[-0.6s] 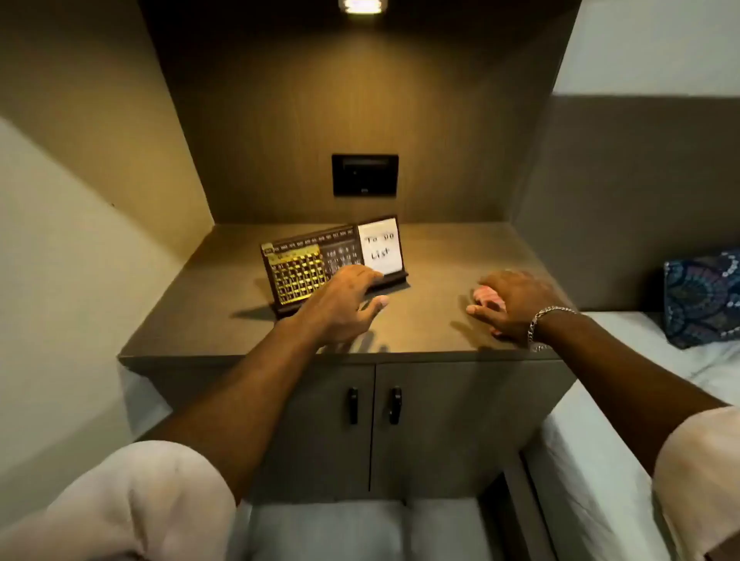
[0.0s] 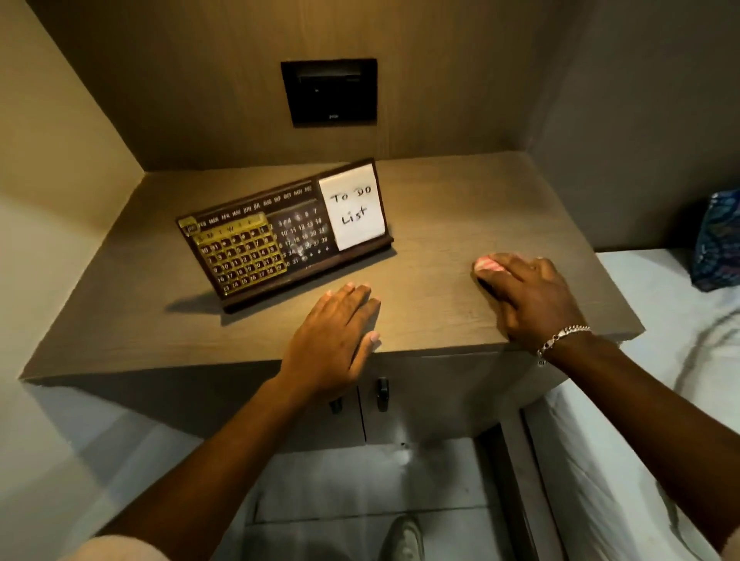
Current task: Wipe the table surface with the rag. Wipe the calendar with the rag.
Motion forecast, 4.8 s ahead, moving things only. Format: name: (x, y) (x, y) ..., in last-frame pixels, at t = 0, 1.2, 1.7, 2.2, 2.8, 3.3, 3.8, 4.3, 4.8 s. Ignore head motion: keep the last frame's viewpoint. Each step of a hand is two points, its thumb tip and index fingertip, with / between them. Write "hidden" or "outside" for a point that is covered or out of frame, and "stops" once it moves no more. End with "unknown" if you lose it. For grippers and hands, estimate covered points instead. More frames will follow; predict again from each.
red and white striped rag: (490, 268) (290, 231) (301, 221) (309, 223) (286, 240) (279, 236) (275, 245) (288, 231) (297, 219)
left hand: (378, 336)/(374, 296) (249, 247)/(302, 175) (248, 242)/(302, 172) (247, 244)/(304, 174) (251, 243)/(304, 174) (255, 245)/(306, 174) (261, 257)/(312, 173) (265, 263)/(318, 174) (267, 263)/(318, 173)
right hand: (501, 302)/(479, 272) (285, 247)/(299, 215) (299, 241)/(309, 209) (300, 242)/(314, 212) (272, 263)/(285, 232) (272, 260)/(281, 226) (281, 247)/(286, 226) (293, 249)/(295, 220) (302, 253)/(298, 217)

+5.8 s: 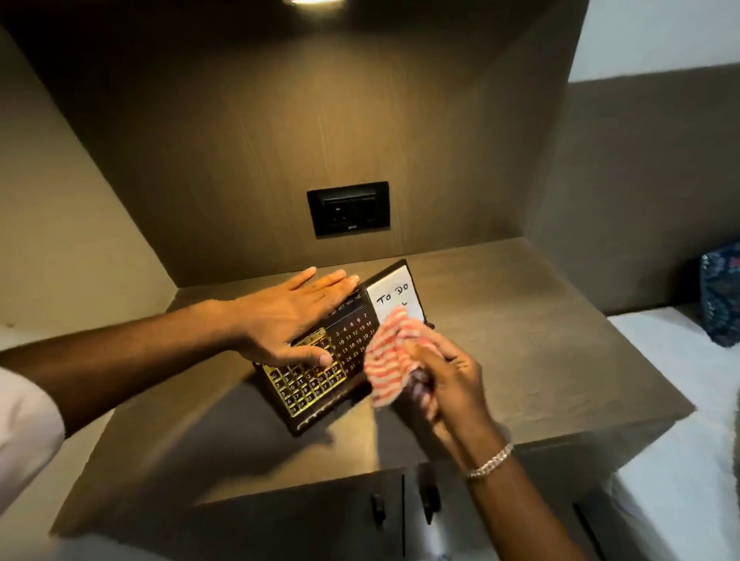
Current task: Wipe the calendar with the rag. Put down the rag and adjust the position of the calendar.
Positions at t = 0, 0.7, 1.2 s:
red and white striped rag: (395, 356) (568, 338) (579, 358)
left hand: (333, 355)/(354, 274) (374, 337)/(333, 281) (256, 373)/(239, 378)
right hand: (402, 352)/(402, 330) (520, 377)/(524, 331) (429, 309)/(437, 293)

